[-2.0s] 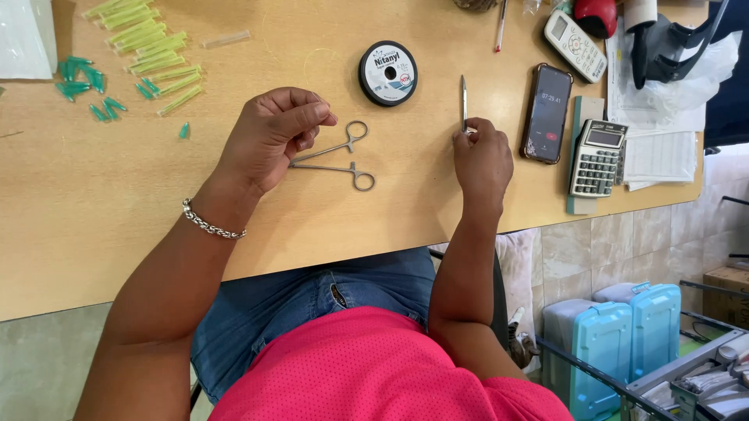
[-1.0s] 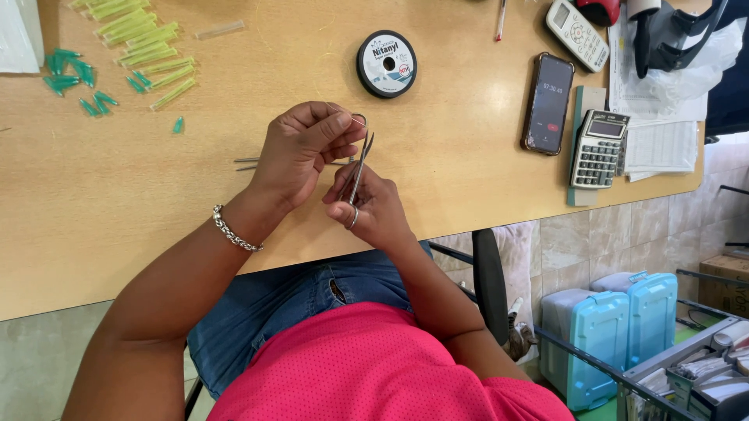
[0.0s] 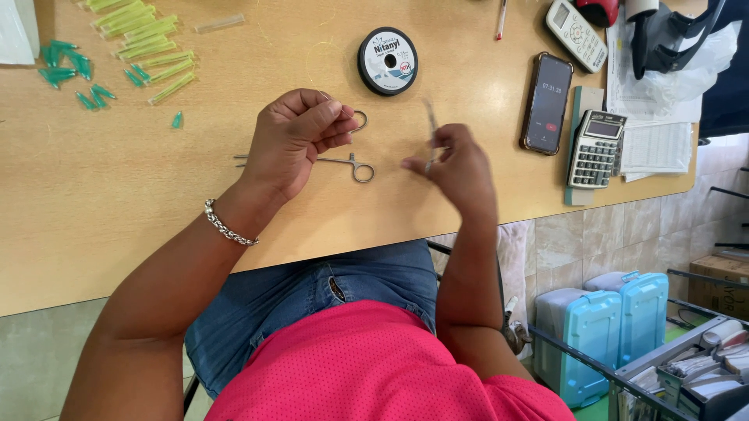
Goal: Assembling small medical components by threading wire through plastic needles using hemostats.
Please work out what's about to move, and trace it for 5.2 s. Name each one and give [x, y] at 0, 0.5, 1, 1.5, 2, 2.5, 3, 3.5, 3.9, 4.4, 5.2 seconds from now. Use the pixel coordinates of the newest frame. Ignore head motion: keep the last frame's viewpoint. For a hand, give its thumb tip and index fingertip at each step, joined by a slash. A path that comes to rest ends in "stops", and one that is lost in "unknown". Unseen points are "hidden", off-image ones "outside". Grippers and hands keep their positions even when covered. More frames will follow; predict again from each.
small steel scissors: [432, 138] [461, 125] [458, 121] stops
long steel hemostat: [320, 156] [320, 156] [320, 156] [320, 156] [320, 156] [320, 156] [320, 156] [320, 156] [310, 158] [337, 165] [300, 86]
thin needle with yellow thread: [346, 110] [344, 108] [342, 107] [321, 91] [323, 96] [322, 96] [321, 95] [316, 95] [298, 75] [271, 50] [292, 67]
left hand: [340, 104]/[334, 106] [335, 102]/[331, 103] [337, 108]/[335, 106] [319, 98]/[321, 96] [321, 104]/[323, 101] [321, 104]/[322, 102] [321, 106]/[321, 103] [315, 100]/[314, 98] [295, 78]/[296, 76] [270, 56]/[273, 50] [289, 75]/[289, 70]
right hand: [404, 167]/[436, 143] [442, 168]/[484, 106] [398, 98]/[389, 91] [318, 74]/[306, 79] [319, 79]/[320, 86] [321, 76]/[323, 85] [320, 76]/[322, 85] [326, 79]/[320, 77] [367, 180]/[348, 141] [394, 182]/[392, 168] [355, 152]/[308, 162]

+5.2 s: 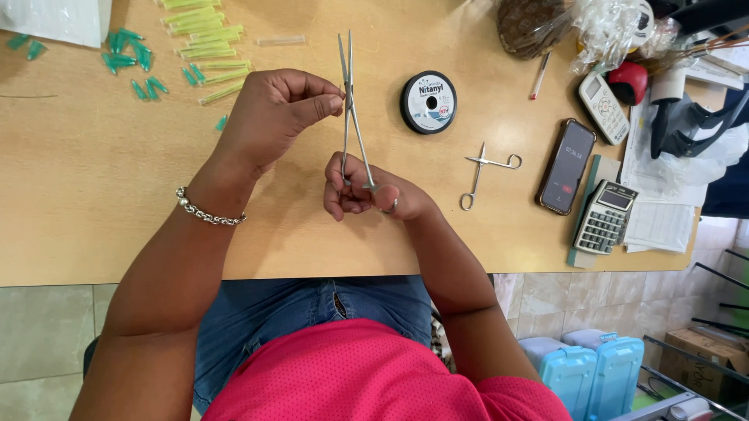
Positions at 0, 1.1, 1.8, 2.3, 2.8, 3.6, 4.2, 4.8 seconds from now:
long steel hemostat: [352, 117] [353, 128] [352, 124] [358, 121] [348, 134] [358, 125] stops
thin needle with yellow thread: [345, 96] [341, 103] [338, 99] [346, 99] [321, 64] [347, 102] stops
left hand: [342, 104]/[341, 98] [338, 109]/[341, 103] [334, 104]/[337, 100] [343, 102]/[342, 104] [322, 73]/[320, 61] [345, 107]/[345, 102] [341, 105]/[344, 101] [339, 102]/[342, 98]
right hand: [396, 192]/[342, 187] [416, 186]/[362, 199] [390, 188]/[377, 199] [421, 188]/[376, 195] [413, 210]/[351, 211] [433, 184]/[360, 204] [421, 181]/[363, 203] [405, 184]/[368, 204]

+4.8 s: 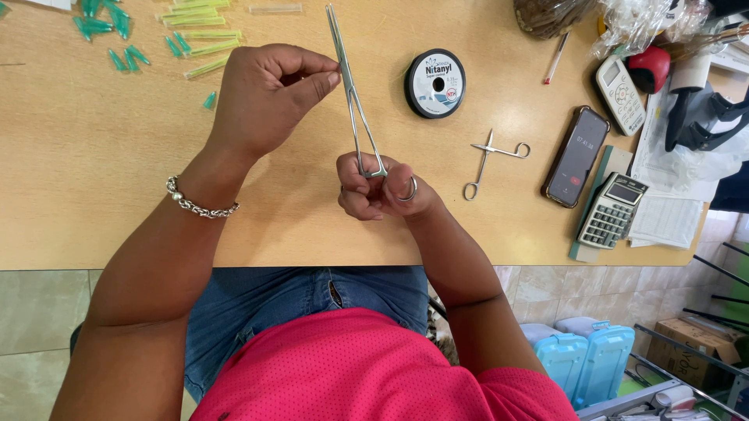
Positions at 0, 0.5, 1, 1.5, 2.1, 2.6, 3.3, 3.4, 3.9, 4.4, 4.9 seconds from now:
long steel hemostat: [353, 102] [356, 100] [356, 100] [357, 100] [368, 110] [374, 140] [383, 135] stops
thin needle with yellow thread: [342, 72] [343, 73] [343, 74] [344, 75] [329, 54] [301, 27] [354, 98] [358, 101] [359, 107] [347, 95] [356, 111]
left hand: [337, 77]/[340, 73] [338, 77]/[339, 71] [336, 78]/[339, 72] [336, 79]/[339, 70] [324, 69]/[329, 46] [305, 44]/[310, 25] [348, 107]/[352, 99] [350, 112]/[355, 105] [352, 121]/[361, 115] [333, 79]/[340, 65] [344, 136]/[355, 123]
right hand: [406, 171]/[366, 190] [414, 167]/[366, 189] [413, 168]/[371, 190] [420, 165]/[371, 189] [368, 206]/[357, 185] [407, 193]/[415, 162] [369, 81]/[363, 90] [376, 83]/[368, 96] [387, 88]/[367, 100] [351, 100]/[347, 98] [364, 102]/[353, 100]

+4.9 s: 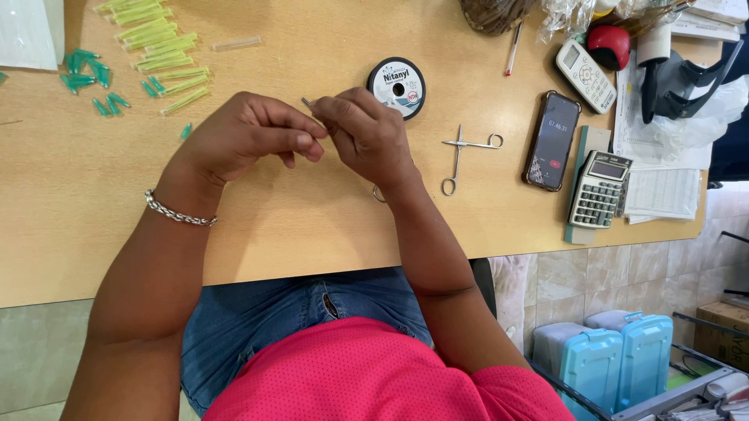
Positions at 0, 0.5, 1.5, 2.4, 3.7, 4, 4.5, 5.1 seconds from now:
thin needle with yellow thread: [318, 120] [325, 120] [334, 110] [313, 96] [307, 92] [301, 85] [316, 113] [318, 129]
left hand: [311, 144]/[321, 132] [311, 146]/[321, 134] [317, 136]/[330, 130] [305, 103]/[312, 96] [310, 101]/[313, 92] [308, 98]/[309, 90] [318, 129]/[319, 122] [321, 144]/[310, 127]
right hand: [324, 111]/[313, 110] [330, 108]/[323, 106] [343, 98]/[342, 93] [321, 114]/[319, 115] [319, 103]/[321, 111] [321, 118]/[321, 126] [325, 122]/[329, 93] [322, 137]/[339, 113]

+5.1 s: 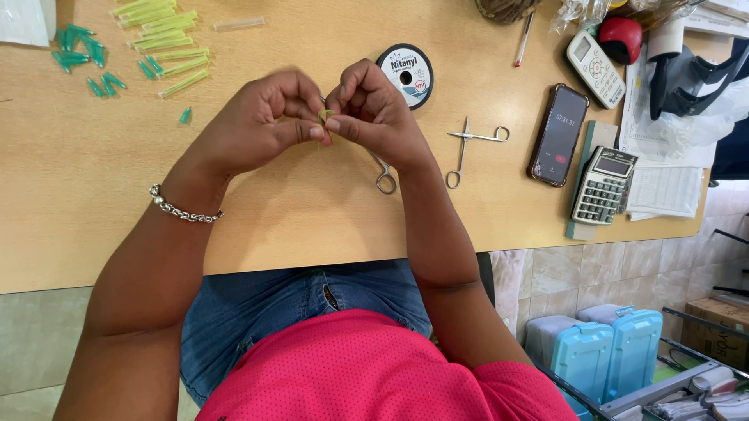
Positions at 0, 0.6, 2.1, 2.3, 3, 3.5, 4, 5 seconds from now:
thin needle with yellow thread: [324, 116] [324, 125] [330, 92] [329, 108] [314, 113] [307, 110] [339, 87] [343, 79]
clear plastic needle cap: [239, 25] [239, 25] [239, 25] [239, 25] [239, 25] [239, 25] [264, 43] [315, 80]
left hand: [327, 132]/[316, 114] [326, 133]/[309, 104] [317, 102]/[319, 102] [319, 108]/[319, 119] [312, 114]/[309, 122] [308, 110]/[306, 112] [284, 53]/[281, 54] [319, 82]/[330, 75]
right hand: [328, 125]/[346, 99] [325, 133]/[318, 117] [302, 135]/[318, 67] [311, 124]/[303, 75] [316, 116]/[309, 97] [315, 109]/[312, 99] [345, 88]/[344, 86] [352, 80]/[354, 78]

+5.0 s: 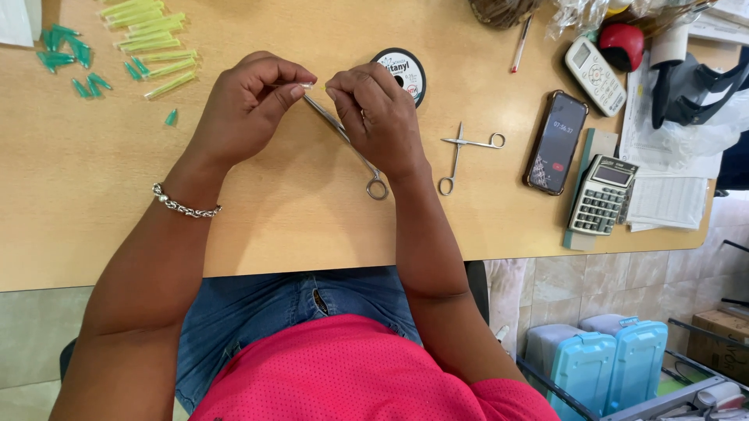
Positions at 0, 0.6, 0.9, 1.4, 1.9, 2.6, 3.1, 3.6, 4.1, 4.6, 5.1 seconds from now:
thin needle with yellow thread: [324, 85] [320, 88] [319, 90] [316, 90] [319, 93] [311, 92] [319, 108] [317, 109] [319, 107] [319, 103] [319, 93]
clear plastic needle cap: [293, 87] [300, 90] [300, 92] [295, 91] [296, 93] [292, 93] [298, 103] hidden hidden hidden hidden
left hand: [302, 87]/[313, 80] [307, 91]/[316, 82] [308, 93]/[317, 85] [311, 94]/[311, 83] [311, 95]/[310, 94] [319, 103]/[316, 89] [313, 108]/[310, 113] [317, 111]/[317, 113] [315, 109]/[313, 112] [314, 104]/[315, 108] [309, 90]/[327, 91]
right hand: [334, 86]/[336, 84] [332, 88]/[332, 87] [329, 91]/[329, 87] [325, 90]/[324, 84] [316, 103]/[315, 78] [325, 95]/[321, 78] [311, 121]/[310, 97] [316, 119]/[315, 99] [318, 113]/[318, 98] [320, 110]/[319, 97] [324, 99]/[323, 86]

